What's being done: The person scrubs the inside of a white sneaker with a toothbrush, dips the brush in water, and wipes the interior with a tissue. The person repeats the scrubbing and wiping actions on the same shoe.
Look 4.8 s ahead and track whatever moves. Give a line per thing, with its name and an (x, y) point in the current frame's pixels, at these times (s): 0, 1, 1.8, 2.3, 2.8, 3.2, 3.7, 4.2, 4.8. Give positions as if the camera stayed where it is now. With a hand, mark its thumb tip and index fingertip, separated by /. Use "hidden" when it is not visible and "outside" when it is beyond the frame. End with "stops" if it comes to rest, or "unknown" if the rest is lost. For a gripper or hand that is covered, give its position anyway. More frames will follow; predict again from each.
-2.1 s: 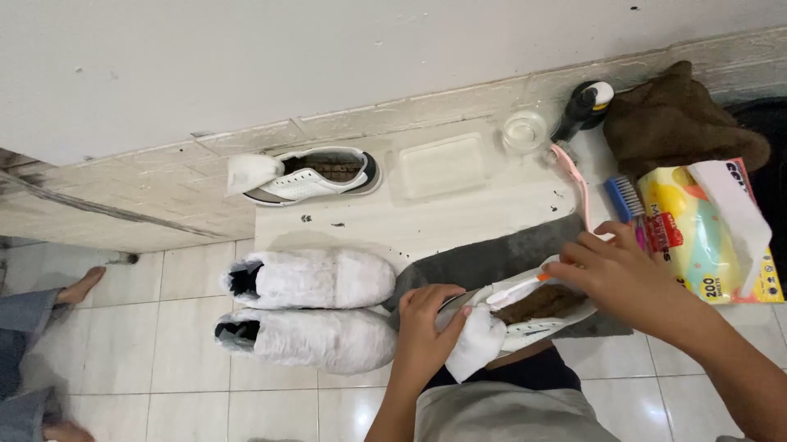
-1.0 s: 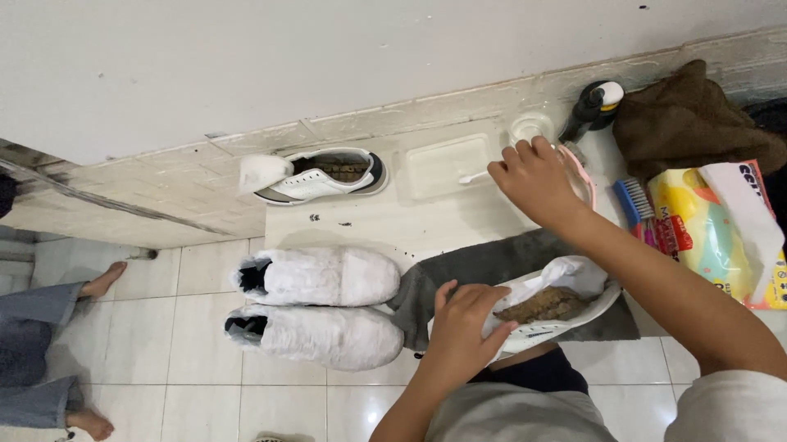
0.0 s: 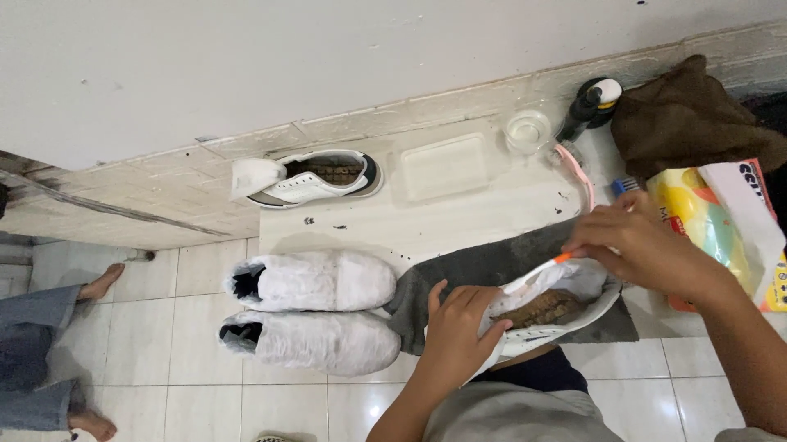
orange and white toothbrush: (559, 259) (491, 178) (586, 259) (591, 263) (609, 253) (521, 176) (554, 182) (599, 253) (640, 256)
left hand: (508, 321)/(502, 296) (532, 329)/(524, 282) (523, 315)/(514, 282) (534, 310)/(525, 279) (529, 307)/(534, 279) (512, 300)/(549, 272) (525, 300)/(526, 246) (515, 300)/(546, 259) (505, 306)/(551, 269)
right hand: (574, 251)/(568, 259) (517, 175)/(506, 173) (609, 257)/(598, 260) (612, 259)/(603, 267) (650, 254)/(627, 258) (556, 172)/(534, 174) (570, 181)/(569, 182) (619, 252)/(618, 257) (693, 264)/(668, 267)

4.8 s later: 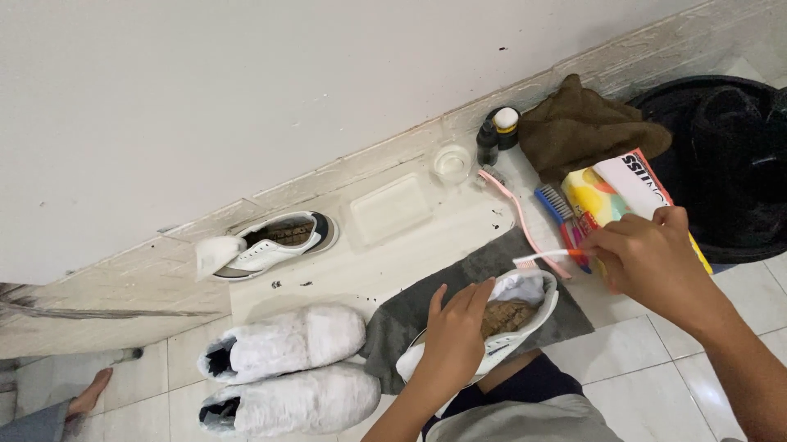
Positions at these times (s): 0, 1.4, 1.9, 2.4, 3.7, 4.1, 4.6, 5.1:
orange and white toothbrush: (571, 253) (552, 226) (552, 241) (527, 245) (526, 202) (420, 198) (523, 207) (508, 235)
left hand: (464, 326)/(493, 282) (500, 316)/(507, 278) (499, 313)/(497, 263) (497, 313)/(498, 267) (493, 312)/(492, 262) (473, 308)/(482, 276) (463, 298)/(479, 282) (462, 298)/(480, 285)
right hand: (614, 251)/(595, 257) (565, 223)/(554, 224) (575, 228)/(554, 239) (533, 238)/(526, 242) (542, 196)/(530, 200) (444, 194)/(439, 195) (533, 166)/(533, 176) (510, 204)/(513, 205)

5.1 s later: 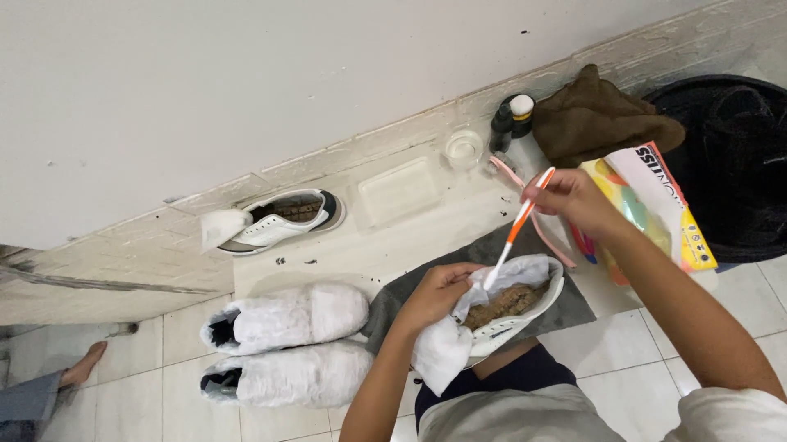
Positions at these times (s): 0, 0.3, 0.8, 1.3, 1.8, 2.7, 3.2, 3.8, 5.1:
orange and white toothbrush: (519, 222) (510, 230) (424, 181) (568, 219) (560, 278) (548, 292) (556, 285) (545, 288) (519, 268)
left hand: (469, 282)/(488, 270) (470, 280)/(489, 268) (470, 281)/(477, 267) (469, 278)/(464, 288) (470, 280)/(463, 288) (471, 279)/(466, 289) (471, 280)/(466, 289) (471, 282)/(466, 291) (467, 278)/(458, 289)
right hand: (523, 191)/(525, 193) (515, 205)/(514, 204) (434, 175)/(429, 171) (588, 193)/(592, 214) (557, 285)/(559, 279) (544, 289)/(550, 286) (561, 293)/(559, 287) (556, 296)/(544, 291) (532, 262)/(520, 265)

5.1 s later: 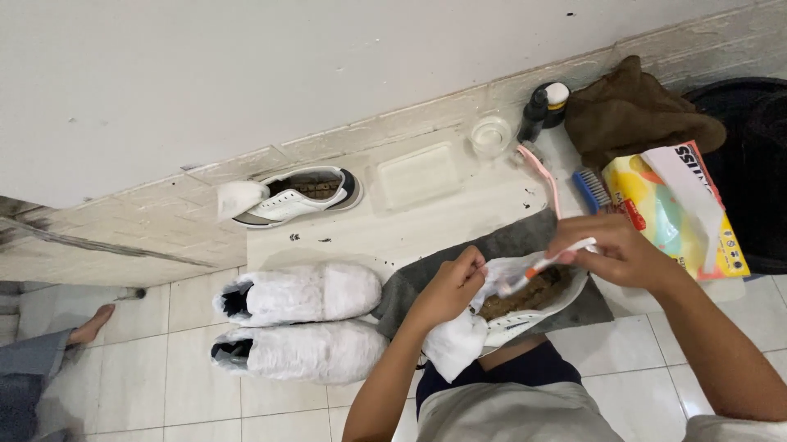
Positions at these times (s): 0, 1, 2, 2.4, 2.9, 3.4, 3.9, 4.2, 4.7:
orange and white toothbrush: (545, 263) (567, 255) (566, 269) (559, 267) (465, 172) (533, 273) (519, 291) (516, 293) (538, 284)
right hand: (559, 258)/(546, 260) (587, 250)/(578, 252) (587, 267)/(572, 264) (577, 263)/(564, 264) (477, 172)/(469, 167) (552, 263)/(535, 264) (534, 290)/(521, 291) (526, 292)/(513, 293) (562, 287)/(548, 280)

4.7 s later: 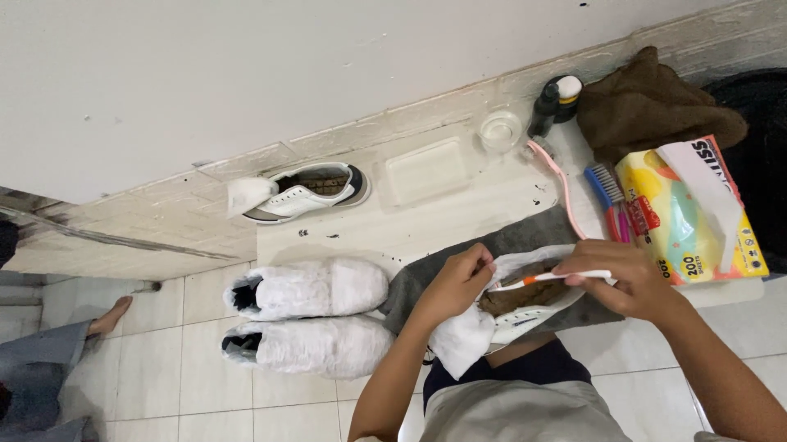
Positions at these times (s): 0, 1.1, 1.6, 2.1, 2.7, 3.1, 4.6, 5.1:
orange and white toothbrush: (545, 277) (547, 240) (551, 236) (545, 263) (574, 257) (610, 280) (562, 249) (562, 242)
left hand: (493, 266)/(487, 277) (490, 264)/(487, 273) (489, 262)/(484, 273) (491, 264)/(487, 273) (497, 260)/(488, 275) (483, 254)/(489, 265) (519, 247)/(542, 247) (515, 248)/(538, 246)
right hand: (569, 281)/(555, 273) (572, 219)/(562, 224) (575, 211)/(563, 218) (566, 261)/(552, 256) (601, 250)/(592, 246) (638, 275)/(624, 269) (585, 234)/(570, 243) (581, 225)/(570, 231)

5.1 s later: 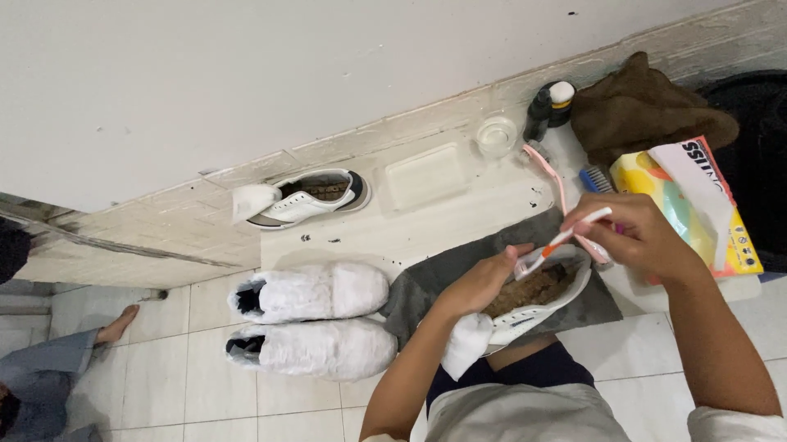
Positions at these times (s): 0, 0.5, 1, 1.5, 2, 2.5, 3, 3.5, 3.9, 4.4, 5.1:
orange and white toothbrush: (557, 242) (602, 217) (604, 331) (577, 306) (552, 236) (577, 251) (583, 253) (561, 231) (583, 215) (590, 225) (590, 225)
white sneaker with brown insole: (516, 300) (516, 301) (515, 301) (503, 295) (509, 305) (508, 286) (508, 291) (500, 303) (509, 301) (515, 297) (509, 273)
white tissue sheet: (696, 192) (696, 192) (696, 192) (696, 192) (696, 192) (696, 192) (696, 192) (696, 192) (696, 192) (704, 172) (540, 349)
left hand: (511, 248)/(535, 248) (504, 244)/(523, 237) (440, 293)/(432, 267) (406, 296)/(444, 280) (404, 336)/(458, 359) (409, 281)/(411, 265) (451, 277)/(446, 253) (440, 302)/(433, 305) (473, 291)/(462, 269) (466, 289)/(460, 265) (480, 347)/(478, 319)
right hand: (576, 225)/(565, 231) (641, 184)/(632, 187) (540, 317)/(540, 305) (556, 300)/(522, 299) (522, 251)/(496, 272) (501, 279)/(515, 263) (516, 275)/(512, 259) (492, 259)/(491, 251) (556, 196)/(556, 181) (711, 200)/(725, 209) (543, 318)/(527, 305)

